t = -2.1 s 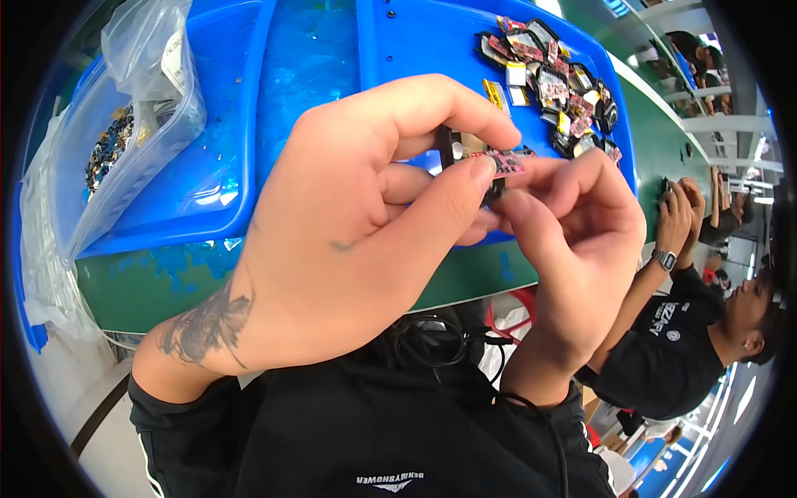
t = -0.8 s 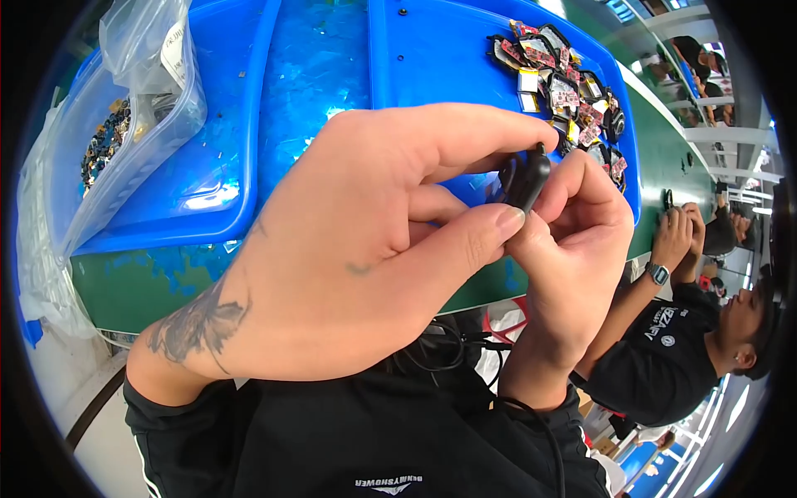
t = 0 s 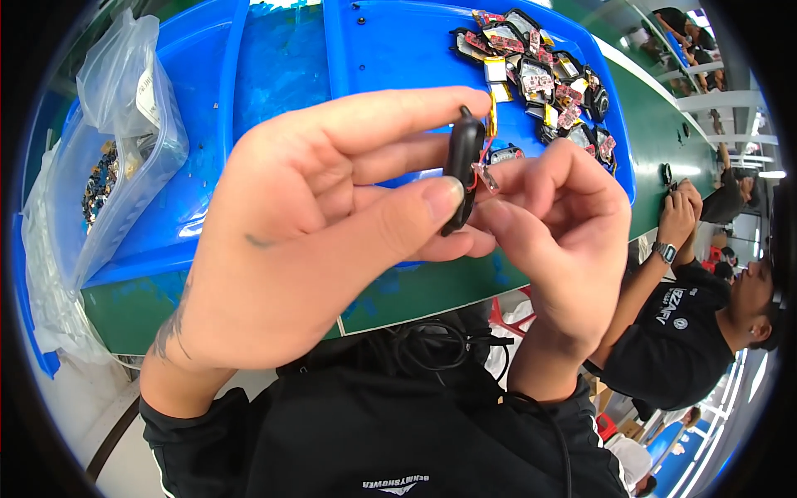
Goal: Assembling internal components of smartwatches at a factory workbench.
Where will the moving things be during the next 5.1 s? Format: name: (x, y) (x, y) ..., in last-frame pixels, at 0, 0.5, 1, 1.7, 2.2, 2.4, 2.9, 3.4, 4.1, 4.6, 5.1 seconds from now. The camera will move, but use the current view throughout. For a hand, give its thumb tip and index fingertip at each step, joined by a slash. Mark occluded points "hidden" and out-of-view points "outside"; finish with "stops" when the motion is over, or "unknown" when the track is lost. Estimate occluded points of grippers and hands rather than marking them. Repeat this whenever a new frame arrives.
black smartwatch case with red circuit board and battery: (466, 168) (485, 184) (492, 197) (506, 183) (567, 179) (550, 181) (582, 196) (574, 202) (510, 180) hidden hidden
left hand: (450, 184)/(466, 103) (478, 204)/(478, 113) (467, 224)/(485, 129) (459, 198)/(467, 123) (460, 199)/(466, 123) (448, 206)/(460, 126) (458, 227)/(465, 118) (451, 231)/(474, 127) (447, 219)/(435, 91) unknown
right hand: (490, 210)/(532, 207) (499, 218)/(549, 217) (491, 217)/(532, 212) (491, 209)/(517, 175) (485, 225)/(510, 203) (486, 255)/(499, 215) (524, 235)/(557, 202) (490, 248)/(523, 185) (464, 225)/(489, 175) outside outside

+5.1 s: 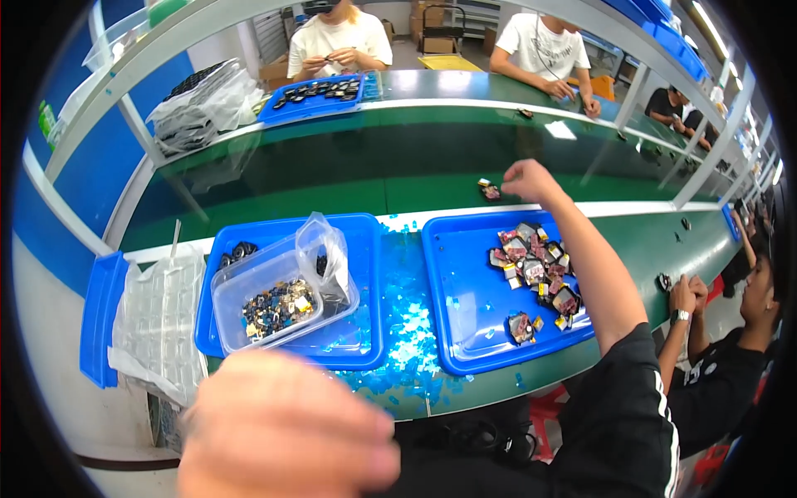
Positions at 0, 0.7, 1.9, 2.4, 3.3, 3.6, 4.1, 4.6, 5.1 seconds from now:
black smartwatch case with red circuit board and battery: (514, 249) (518, 249) (474, 295) (467, 304) (460, 318) (462, 320) (459, 323) (454, 330) (451, 329)
left hand: (363, 454)/(354, 448) (410, 297)/(424, 271) (446, 315)/(452, 304) (455, 335)/(463, 324) (451, 345)/(459, 330) (464, 348)/(460, 334) (461, 347)/(461, 337) (464, 353)/(462, 348) (461, 349)/(457, 343)
right hand: (505, 192)/(509, 185) (524, 254)/(521, 239) (490, 311)/(492, 278) (479, 321)/(489, 289) (474, 335)/(478, 337) (477, 333)/(478, 331) (489, 330)/(487, 319) (492, 346)/(482, 328) (482, 341)/(477, 329)

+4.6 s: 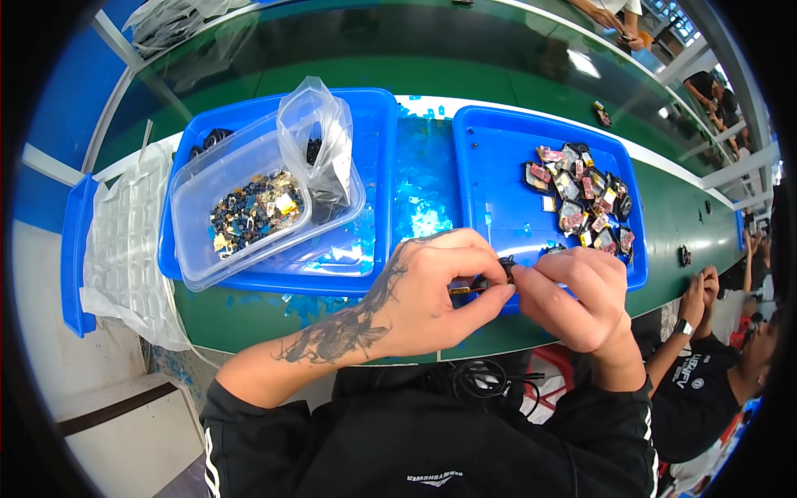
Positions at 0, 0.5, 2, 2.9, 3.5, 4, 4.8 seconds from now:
black smartwatch case with red circuit board and battery: (501, 270) (499, 268) (494, 258) (478, 270) (473, 259) (485, 249) (483, 260)
left hand: (496, 296)/(495, 289) (493, 290)/(489, 281) (514, 273)/(507, 267) (501, 291)/(504, 282) (487, 268)/(493, 257) (489, 273)/(498, 253) (487, 283)/(504, 264)
right hand: (531, 291)/(529, 268) (519, 282)/(521, 268) (344, 115)/(344, 113) (342, 157)/(330, 144) (515, 221)/(509, 213) (507, 271)/(513, 254) (508, 277)/(521, 260)

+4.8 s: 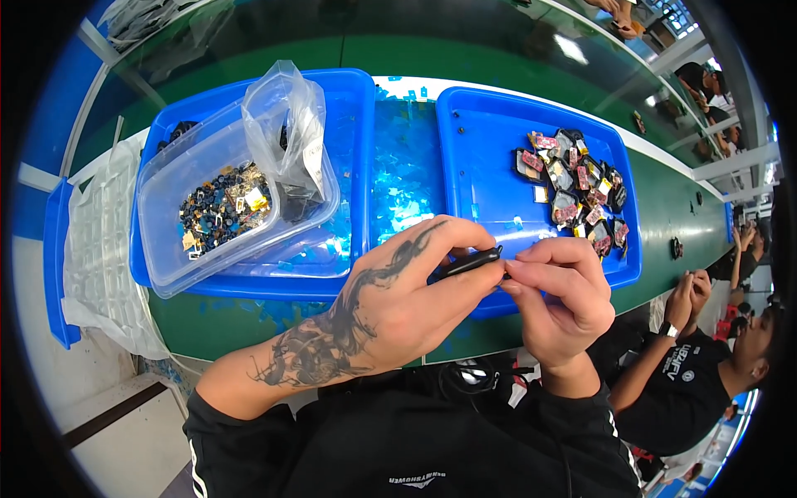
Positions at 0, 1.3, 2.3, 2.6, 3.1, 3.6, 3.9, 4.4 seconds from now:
black smartwatch case with red circuit board and battery: (471, 261) (480, 263) (480, 264) (481, 264) (480, 264) (483, 264) (482, 271) (496, 244)
left hand: (475, 286)/(495, 267) (473, 290)/(493, 275) (474, 291)/(486, 278) (478, 290)/(488, 271) (468, 286)/(480, 270) (476, 280)/(490, 255) (476, 285)/(492, 249) (481, 270)/(481, 188)
right hand: (497, 278)/(513, 263) (500, 280)/(509, 265) (500, 286)/(507, 273) (502, 286)/(503, 277) (501, 297)/(506, 277) (489, 290)/(501, 281) (496, 284)/(507, 268) (511, 253)/(510, 244)

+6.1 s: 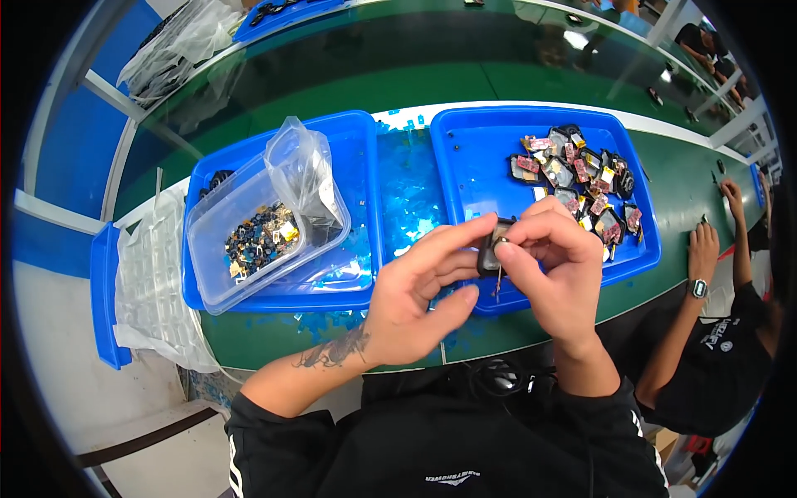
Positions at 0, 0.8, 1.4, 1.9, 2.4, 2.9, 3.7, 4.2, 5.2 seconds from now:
black smartwatch case with red circuit board and battery: (497, 247) (477, 240) (482, 236) (491, 236) (493, 244) (495, 258) (466, 220) (484, 232) (495, 248)
left hand: (483, 292)/(495, 224) (462, 242)/(457, 227) (470, 257)/(467, 231) (472, 268)/(479, 219) (471, 273)/(481, 230) (468, 274)/(481, 238) (436, 248)/(438, 212) (475, 276)/(486, 222) (477, 280)/(491, 242)
right hand: (497, 251)/(503, 238) (519, 281)/(524, 261) (490, 263)/(490, 249) (495, 253)/(493, 242) (495, 261)/(505, 251) (490, 268)/(490, 216) (446, 289)/(455, 246) (499, 267)/(509, 258) (520, 290)/(523, 277)

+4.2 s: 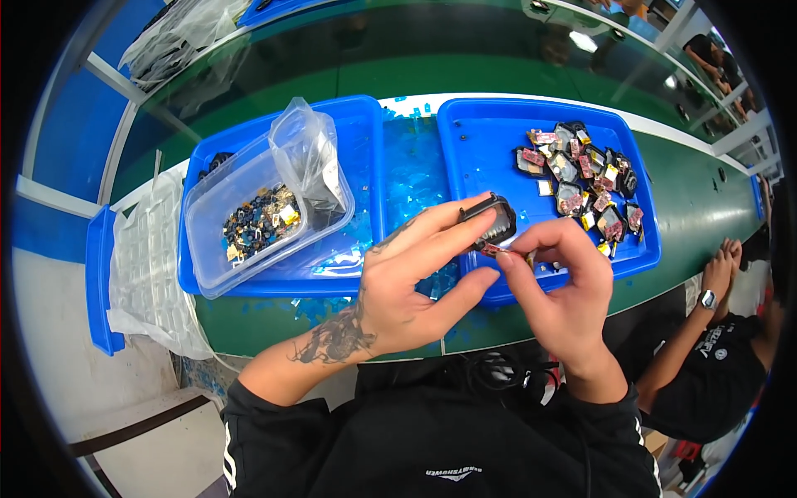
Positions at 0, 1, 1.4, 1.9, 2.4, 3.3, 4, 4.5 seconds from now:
black smartwatch case with red circuit board and battery: (489, 222) (500, 238) (500, 256) (501, 279) (505, 286) (524, 295) (513, 272) (517, 273)
left hand: (479, 265)/(492, 211) (480, 270)/(496, 231) (482, 276)/(494, 262) (477, 299)/(488, 292) (487, 304)/(495, 293) (501, 332)/(525, 300) (495, 272)/(508, 263) (492, 294)/(516, 267)
right hand: (503, 258)/(514, 249) (524, 282)/(528, 268) (525, 272)/(526, 265) (528, 290)/(533, 281) (519, 311)/(531, 295) (534, 308)/(546, 301) (545, 302)/(549, 283) (535, 296)/(543, 284)

